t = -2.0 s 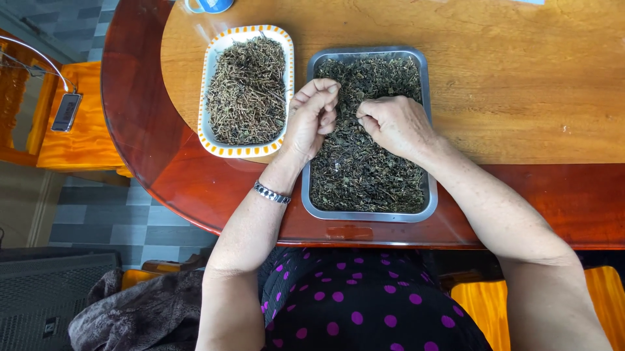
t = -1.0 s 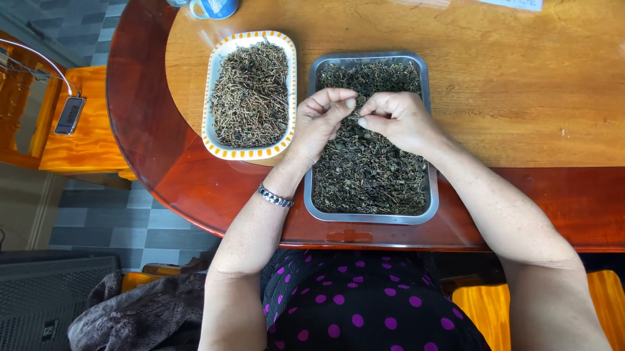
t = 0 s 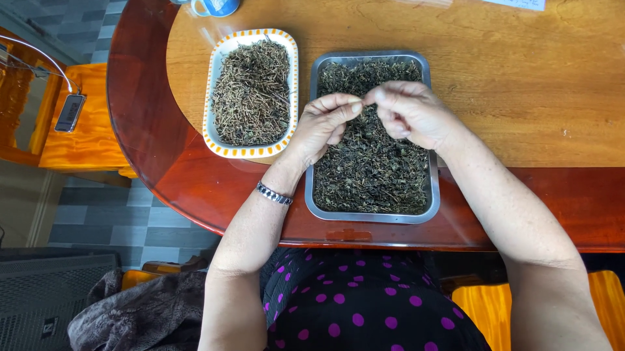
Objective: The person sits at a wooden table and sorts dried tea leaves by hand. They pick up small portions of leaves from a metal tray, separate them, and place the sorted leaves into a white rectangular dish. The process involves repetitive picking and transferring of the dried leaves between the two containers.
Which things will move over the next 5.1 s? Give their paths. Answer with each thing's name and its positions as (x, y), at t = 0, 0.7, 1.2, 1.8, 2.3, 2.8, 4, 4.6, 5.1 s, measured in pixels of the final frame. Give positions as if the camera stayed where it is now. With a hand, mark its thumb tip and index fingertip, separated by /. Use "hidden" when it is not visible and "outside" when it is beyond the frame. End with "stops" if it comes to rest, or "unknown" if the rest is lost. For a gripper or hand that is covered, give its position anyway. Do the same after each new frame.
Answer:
left hand: (358, 107)/(360, 102) (360, 109)/(384, 123) (319, 73)/(344, 81) (329, 90)/(330, 67) (346, 154)/(353, 104) (360, 131)/(365, 99) (348, 108)/(354, 108) (344, 110)/(350, 107) (343, 120)/(350, 108)
right hand: (377, 93)/(366, 100) (410, 84)/(365, 83) (392, 84)/(383, 70) (416, 62)/(404, 63) (361, 88)/(369, 81) (365, 70)/(363, 92) (363, 107)/(363, 108) (381, 87)/(379, 94) (379, 93)/(377, 94)

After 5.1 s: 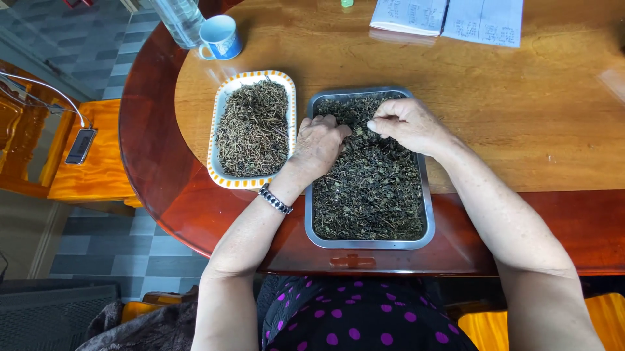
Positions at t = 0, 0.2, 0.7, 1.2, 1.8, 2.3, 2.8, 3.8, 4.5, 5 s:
left hand: (341, 148)/(347, 137) (342, 148)/(343, 143) (362, 147)/(360, 140) (363, 149)/(361, 141) (348, 140)/(351, 130) (344, 157)/(348, 157) (340, 159)/(342, 159) (334, 183)/(333, 185) (351, 150)/(357, 136) (334, 121)/(348, 121)
right hand: (374, 124)/(372, 125) (372, 124)/(372, 124) (361, 132)/(361, 129) (357, 137)/(363, 140) (380, 110)/(379, 104) (386, 120)/(379, 124) (388, 149)/(384, 148) (379, 138)/(378, 133) (374, 132)/(372, 128) (364, 132)/(359, 130)

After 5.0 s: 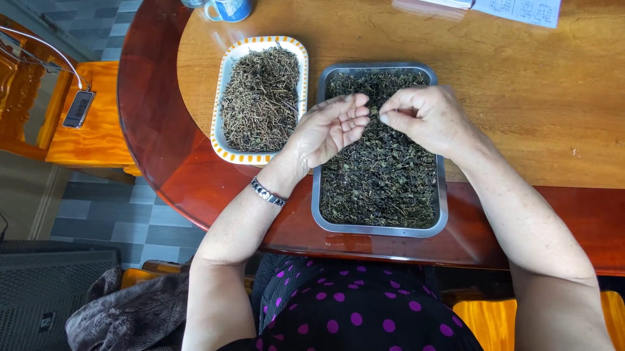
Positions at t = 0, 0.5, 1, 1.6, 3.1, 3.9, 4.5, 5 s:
left hand: (351, 99)/(365, 99) (348, 95)/(360, 98) (376, 134)/(372, 123) (355, 113)/(354, 120) (352, 115)/(357, 117) (349, 103)/(359, 97) (359, 120)/(361, 116) (364, 110)/(367, 112)
right hand: (384, 112)/(378, 111) (386, 132)/(381, 133) (379, 115)/(379, 119) (392, 143)/(387, 132) (392, 124)/(388, 121) (387, 124)/(387, 126) (390, 118)/(389, 121) (385, 137)/(382, 136)

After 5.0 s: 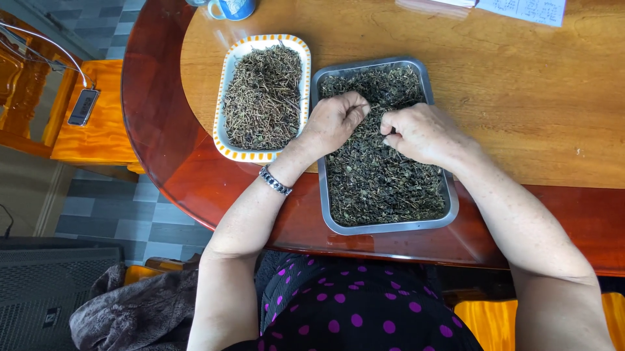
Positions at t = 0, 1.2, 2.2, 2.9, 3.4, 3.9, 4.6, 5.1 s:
left hand: (366, 109)/(369, 111) (355, 93)/(361, 85) (353, 107)/(358, 102) (354, 108)/(358, 108) (336, 89)/(335, 85) (336, 126)/(338, 125) (335, 125)/(334, 124) (352, 121)/(355, 121)
right hand: (387, 136)/(384, 135) (395, 104)/(391, 108) (389, 115)/(388, 119) (388, 120)/(387, 125) (385, 164)/(400, 168) (388, 152)/(392, 160) (386, 145)/(397, 159) (389, 141)/(396, 156)

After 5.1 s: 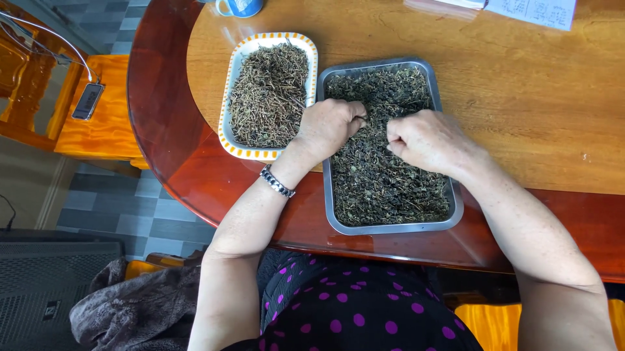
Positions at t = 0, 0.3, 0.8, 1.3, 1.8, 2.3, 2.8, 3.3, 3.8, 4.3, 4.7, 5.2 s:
left hand: (360, 120)/(363, 119) (383, 112)/(391, 114) (359, 115)/(360, 118) (371, 128)/(379, 125) (368, 128)/(369, 127) (382, 115)/(385, 117) (373, 113)/(377, 119) (375, 100)/(372, 114) (378, 115)/(377, 116) (375, 105)/(381, 103) (356, 118)/(354, 113) (356, 124)/(354, 128)
right hand: (398, 140)/(404, 155) (411, 125)/(411, 134) (395, 140)/(402, 152) (395, 131)/(394, 142) (407, 112)/(395, 111) (408, 107)/(399, 103) (382, 135)/(379, 142) (384, 114)/(388, 125) (382, 117)/(386, 131) (400, 94)/(396, 108) (398, 114)/(392, 116) (417, 102)/(414, 98)

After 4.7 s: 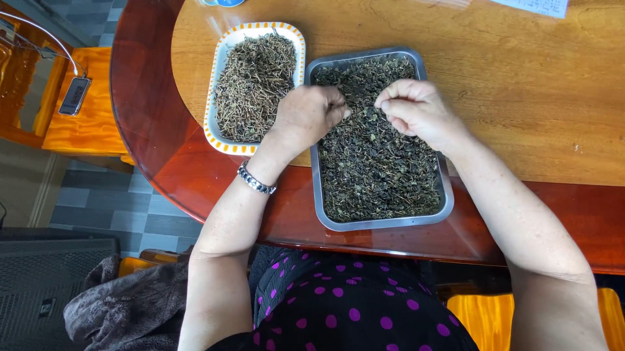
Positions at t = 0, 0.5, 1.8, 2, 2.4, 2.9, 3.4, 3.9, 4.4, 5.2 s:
metal tray of dried tea leaves: (376, 138) (376, 138) (376, 138) (376, 138) (376, 138) (376, 138) (376, 138) (376, 138) (380, 166) (366, 178)
left hand: (346, 112)/(344, 107) (347, 118)/(345, 121) (353, 145)/(332, 146) (350, 142)/(350, 144) (360, 108)/(355, 115) (354, 107)/(364, 109) (365, 138)/(371, 135) (338, 104)/(338, 98) (321, 125)/(321, 124) (348, 179)/(351, 175)
right hand: (389, 107)/(382, 109) (408, 95)/(404, 91) (417, 172)/(429, 149) (408, 165)/(414, 148) (422, 138)/(420, 120) (377, 159)/(375, 151) (382, 149)/(380, 150) (389, 159)/(388, 171) (407, 178)/(403, 187) (368, 182)/(363, 181)

